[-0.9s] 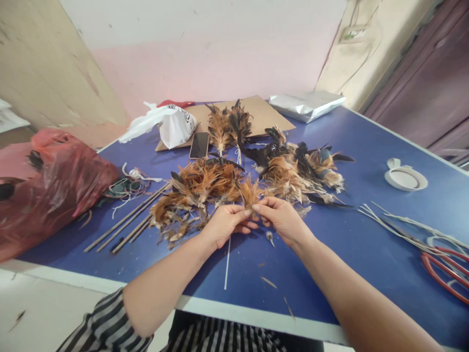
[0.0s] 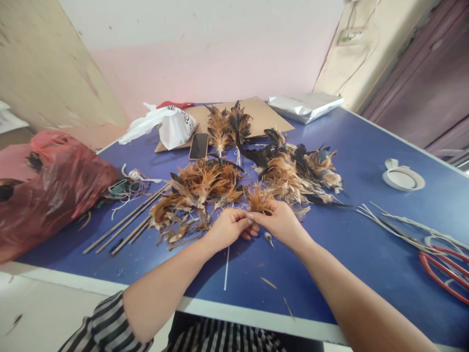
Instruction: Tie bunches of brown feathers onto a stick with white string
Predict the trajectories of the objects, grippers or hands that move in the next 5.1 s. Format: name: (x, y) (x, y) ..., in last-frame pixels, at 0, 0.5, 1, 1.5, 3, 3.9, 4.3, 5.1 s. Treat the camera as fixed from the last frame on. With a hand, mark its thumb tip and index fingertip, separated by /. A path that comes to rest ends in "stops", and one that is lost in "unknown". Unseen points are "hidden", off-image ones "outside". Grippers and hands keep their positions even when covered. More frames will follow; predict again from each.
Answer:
bunch of orange-brown feathers: (258, 200) (262, 199) (246, 194) (248, 194) (256, 194) (255, 192) (239, 186) (240, 188)
left hand: (258, 220)/(259, 227) (253, 217)/(258, 223) (250, 212)/(252, 214) (253, 214)/(258, 215) (255, 213)/(258, 222) (256, 216)/(254, 223) (247, 207)/(249, 207) (247, 208)/(249, 208)
right hand: (251, 215)/(252, 215) (255, 209)/(252, 206) (253, 210)/(253, 198) (254, 216)/(254, 195) (254, 210)/(253, 214) (252, 208)/(250, 210) (299, 181)/(296, 180) (372, 214)/(368, 217)

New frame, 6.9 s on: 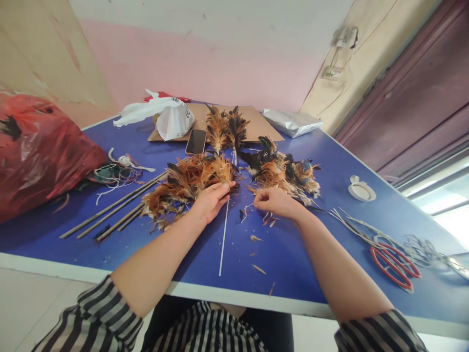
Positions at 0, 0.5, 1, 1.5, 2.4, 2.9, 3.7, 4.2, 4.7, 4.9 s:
bunch of orange-brown feathers: (224, 173) (243, 182) (239, 182) (247, 186) (246, 184) (261, 209) (246, 214) (250, 222) (252, 221) (254, 222)
short piece of white string: (248, 206) (253, 197) (252, 205) (256, 196) (246, 202) (253, 207) hidden hidden hidden hidden
left hand: (229, 185)/(231, 185) (245, 201)/(248, 202) (241, 198)/(244, 199) (247, 203)/(246, 208) (241, 197)/(242, 199) (255, 214)/(253, 222) (246, 211)/(246, 219) (247, 222)/(245, 226) (253, 212)/(252, 218) (253, 211)/(252, 219)
right hand: (257, 206)/(256, 209) (259, 199)/(260, 197) (267, 213)/(261, 214) (269, 190)/(265, 192) (255, 209)/(248, 211) (255, 198)/(250, 203) (253, 213)/(245, 213) (257, 217)/(253, 222) (257, 221)/(256, 224) (257, 221)/(256, 224)

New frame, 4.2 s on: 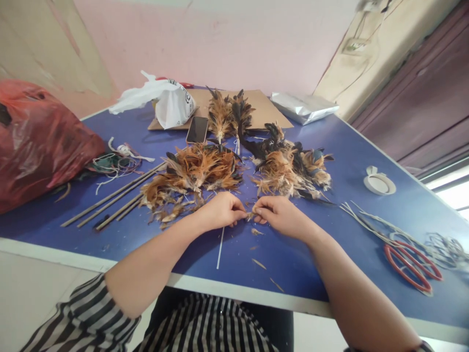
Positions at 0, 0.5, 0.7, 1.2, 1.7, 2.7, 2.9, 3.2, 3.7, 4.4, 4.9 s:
left hand: (248, 215)/(246, 219) (254, 205)/(253, 211) (254, 204)/(253, 212) (258, 216)/(255, 212) (256, 210)/(251, 210) (254, 210)/(247, 209) (254, 213)/(248, 209) (251, 209)/(254, 209) stops
right hand: (259, 210)/(254, 215) (258, 215)/(257, 218) (259, 214)/(257, 217) (257, 212)/(256, 215) (260, 196)/(255, 201) (258, 215)/(258, 218) (256, 210)/(256, 214) (256, 209)/(252, 208) (257, 200)/(251, 204) (259, 208)/(255, 210) (259, 210)/(254, 210)

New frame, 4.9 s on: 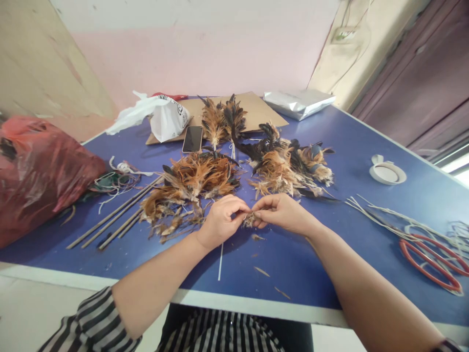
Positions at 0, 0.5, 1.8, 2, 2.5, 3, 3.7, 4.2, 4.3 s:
bunch of orange-brown feathers: (251, 219) (251, 218) (250, 213) (244, 186) (206, 172) hidden hidden hidden hidden
left hand: (247, 213)/(251, 215) (249, 213)/(248, 213) (249, 215)/(250, 212) (239, 204)/(240, 204) (212, 186)/(209, 191) (218, 179)/(218, 182) (245, 195)/(245, 198) (255, 205)/(254, 194) (256, 205)/(255, 193)
right hand: (257, 215)/(251, 215) (262, 217)/(261, 218) (259, 214)/(251, 215) (268, 196)/(269, 172) (279, 186)/(280, 172) (284, 183)/(283, 179) (267, 206)/(267, 208) (263, 199)/(269, 206) (258, 204)/(263, 209)

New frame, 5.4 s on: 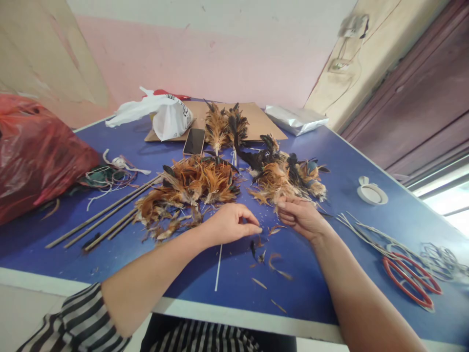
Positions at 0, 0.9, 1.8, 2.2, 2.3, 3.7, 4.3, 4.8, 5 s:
small tuft of thin tan feathers: (279, 200) (256, 214) (262, 199) (257, 203) (257, 203) (255, 212) (258, 210) (250, 200) (247, 199)
left hand: (260, 230)/(259, 229) (259, 221)/(252, 222) (256, 215)/(255, 212) (257, 218)/(253, 218) (257, 218)/(253, 219) (258, 220)/(255, 225) (261, 219)/(257, 218) (257, 212)/(251, 217) (254, 209)/(249, 213)
right hand: (279, 204)/(283, 209) (261, 208)/(258, 210) (270, 197)/(274, 204) (263, 199)/(265, 205) (262, 199)/(265, 205) (258, 211)/(255, 211) (260, 205)/(263, 211) (258, 206)/(256, 208) (255, 216)/(257, 212)

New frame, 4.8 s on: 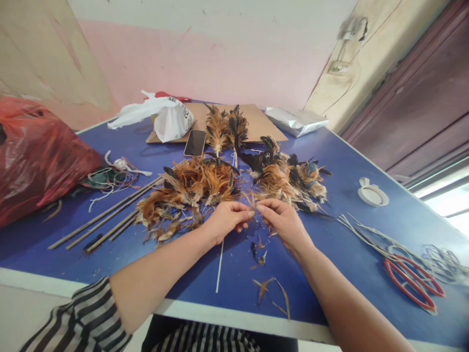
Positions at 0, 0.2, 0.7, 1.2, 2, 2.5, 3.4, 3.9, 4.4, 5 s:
small tuft of thin tan feathers: (251, 201) (248, 201) (248, 199) (243, 195) (240, 191) (236, 189) (239, 190) (239, 186) (250, 198) (250, 197)
left hand: (258, 214)/(252, 218) (255, 210)/(250, 214) (254, 209)/(250, 212) (247, 206)/(244, 205) (243, 200)/(242, 199) (235, 196)/(236, 196) (239, 199)/(238, 198) (240, 196)/(239, 197) (250, 211)/(249, 211) (251, 212)/(251, 212)
right hand: (259, 208)/(257, 209) (256, 217)/(258, 213) (264, 211)/(267, 210) (269, 209)/(270, 208) (259, 208)/(262, 209) (270, 217)/(268, 218) (268, 198)/(266, 202) (267, 215)/(266, 219) (258, 201)/(259, 206) (254, 202)/(253, 207)

